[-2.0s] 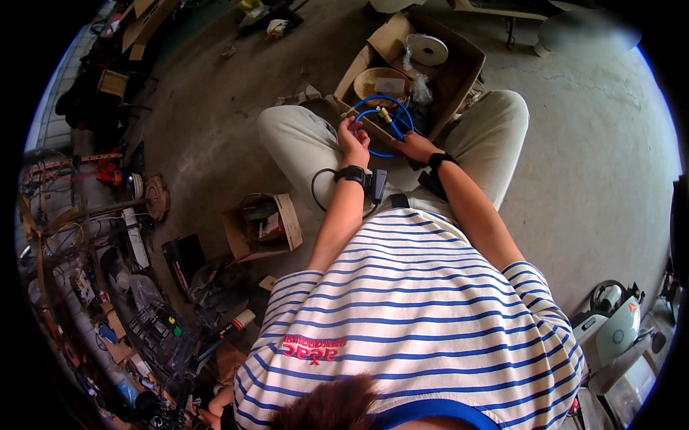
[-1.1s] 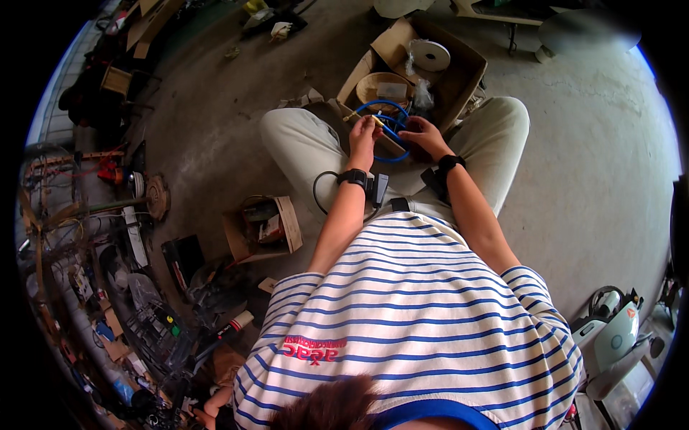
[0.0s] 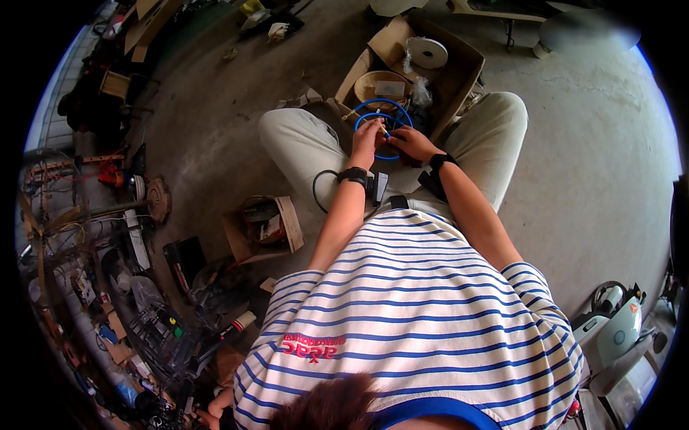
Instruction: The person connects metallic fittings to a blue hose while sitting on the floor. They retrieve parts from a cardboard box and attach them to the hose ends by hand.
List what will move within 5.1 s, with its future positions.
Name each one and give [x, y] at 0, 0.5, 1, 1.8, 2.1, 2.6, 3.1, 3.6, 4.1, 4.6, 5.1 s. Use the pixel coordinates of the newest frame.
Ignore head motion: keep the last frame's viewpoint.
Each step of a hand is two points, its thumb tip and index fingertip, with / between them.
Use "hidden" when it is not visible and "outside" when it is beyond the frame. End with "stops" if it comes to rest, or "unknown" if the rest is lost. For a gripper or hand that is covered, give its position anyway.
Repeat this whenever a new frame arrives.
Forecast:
blue hose with brass fittings: [386, 128] [383, 115] [382, 122] [385, 121] [371, 124] [385, 119] [367, 130] [377, 123] [360, 122] [365, 117] [355, 115]
dark red rag: [408, 155] [390, 145] [384, 148] [401, 147] [404, 144] [400, 154] [396, 154] [394, 155] [396, 153] stops
left hand: [372, 120]/[376, 120] [381, 121]/[384, 121] [358, 115]/[361, 116] [363, 114]/[372, 119] [326, 108]/[340, 105] [382, 124]/[384, 131] [344, 110]/[355, 113] [384, 129]/[388, 132] [337, 108]/[350, 109] [376, 118]/[383, 119] [371, 118]/[380, 112]
right hand: [390, 140]/[390, 135] [392, 136]/[390, 116] [385, 150]/[388, 135] [398, 143]/[398, 128] [398, 138]/[397, 127] [392, 144]/[396, 140] [389, 151]/[386, 139] [391, 152]/[387, 138] [394, 153]/[390, 140] [392, 148]/[390, 136] [393, 146]/[391, 134]

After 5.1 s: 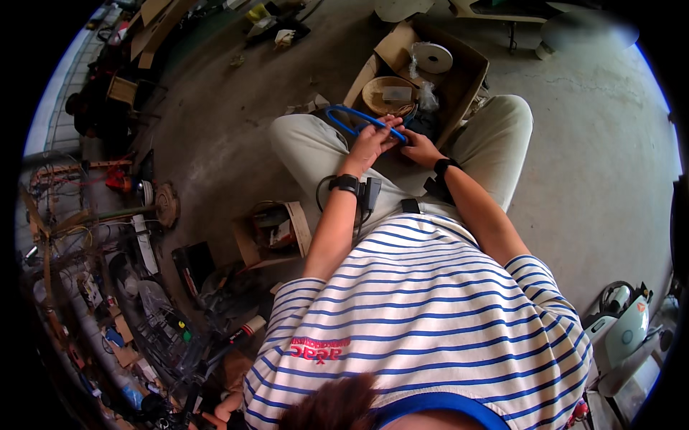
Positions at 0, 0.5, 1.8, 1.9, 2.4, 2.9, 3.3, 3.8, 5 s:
blue hose with brass fittings: [367, 119] [371, 123] [366, 122] [370, 120] [394, 117] [466, 128] [481, 125] [457, 57] [387, 136]
dark red rag: [406, 154] [408, 158] [400, 158] [403, 156] [393, 140] [425, 101] [438, 99] [423, 63] [417, 149]
left hand: [383, 122]/[391, 116] [360, 114]/[370, 106] [400, 138]/[406, 137] [400, 137]/[406, 137] [420, 171]/[427, 176] [443, 173]/[450, 176] [456, 165]/[462, 168] [456, 128]/[464, 128] [409, 143]/[411, 139]
right hand: [404, 150]/[402, 138] [405, 156]/[400, 142] [399, 158]/[393, 144] [400, 158]/[396, 144] [400, 147]/[396, 135] [428, 113]/[430, 104] [440, 107]/[441, 99] [432, 70]/[434, 57] [420, 148]/[415, 141]

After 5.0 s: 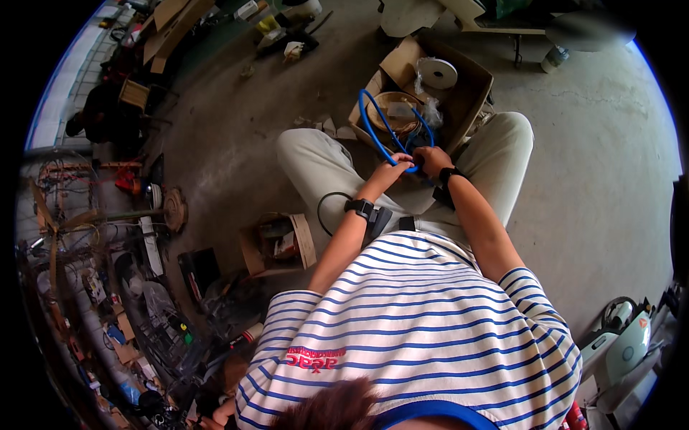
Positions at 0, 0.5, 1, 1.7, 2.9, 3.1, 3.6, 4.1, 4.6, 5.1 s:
blue hose with brass fittings: [388, 154] [372, 145] [386, 133] [397, 134] [402, 136] [399, 136] [402, 137] [389, 131] [403, 130] [400, 129]
dark red rag: [418, 167] [418, 166] [417, 180] [426, 144] [435, 130] [433, 132] [425, 134] [402, 148] [394, 152] [411, 151]
left hand: [408, 161]/[411, 157] [407, 157]/[411, 154] [393, 144]/[401, 156] [391, 139]/[395, 157] [391, 144]/[395, 163] [389, 143]/[396, 158] [391, 147]/[395, 147] [408, 160]/[401, 145] [404, 161]/[399, 155] [404, 154]/[397, 150]
right hand: [421, 165]/[416, 159] [414, 166]/[408, 152] [419, 183]/[412, 173] [435, 149]/[429, 138] [446, 125]/[458, 114] [438, 122]/[446, 113] [429, 131]/[425, 120] [409, 154]/[402, 132] [387, 151]/[387, 144] [417, 131]/[415, 127]

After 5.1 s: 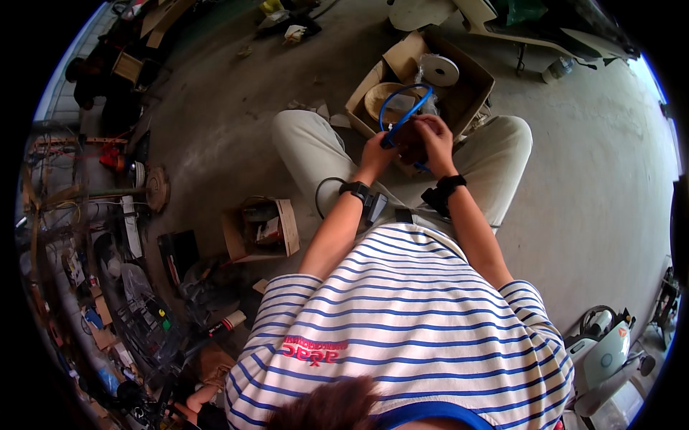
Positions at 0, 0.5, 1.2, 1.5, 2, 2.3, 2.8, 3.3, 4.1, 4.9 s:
blue hose with brass fittings: [402, 120] [371, 124] [386, 152] [389, 139] [386, 129] [381, 136] [378, 139] [376, 135] [383, 124] [384, 124]
dark red rag: [411, 143] [422, 159] [425, 155] [433, 148] [426, 146] [423, 157] [410, 167] [410, 175] [413, 167] [415, 164]
left hand: [403, 145]/[396, 141] [364, 124]/[369, 137] [367, 125]/[372, 135] [378, 130]/[357, 128] [378, 128]/[368, 121] [380, 125]/[375, 115] [402, 146]/[391, 128] [390, 143]/[391, 134] [401, 164]/[398, 145] [402, 167]/[400, 151]
right hand: [419, 124]/[418, 120] [416, 131]/[417, 137] [433, 122]/[431, 111] [449, 115]/[452, 103] [434, 119]/[434, 106] [416, 135]/[412, 126] [400, 161]/[398, 157] [399, 176]/[393, 169] [400, 142]/[399, 141] [409, 136]/[402, 128]

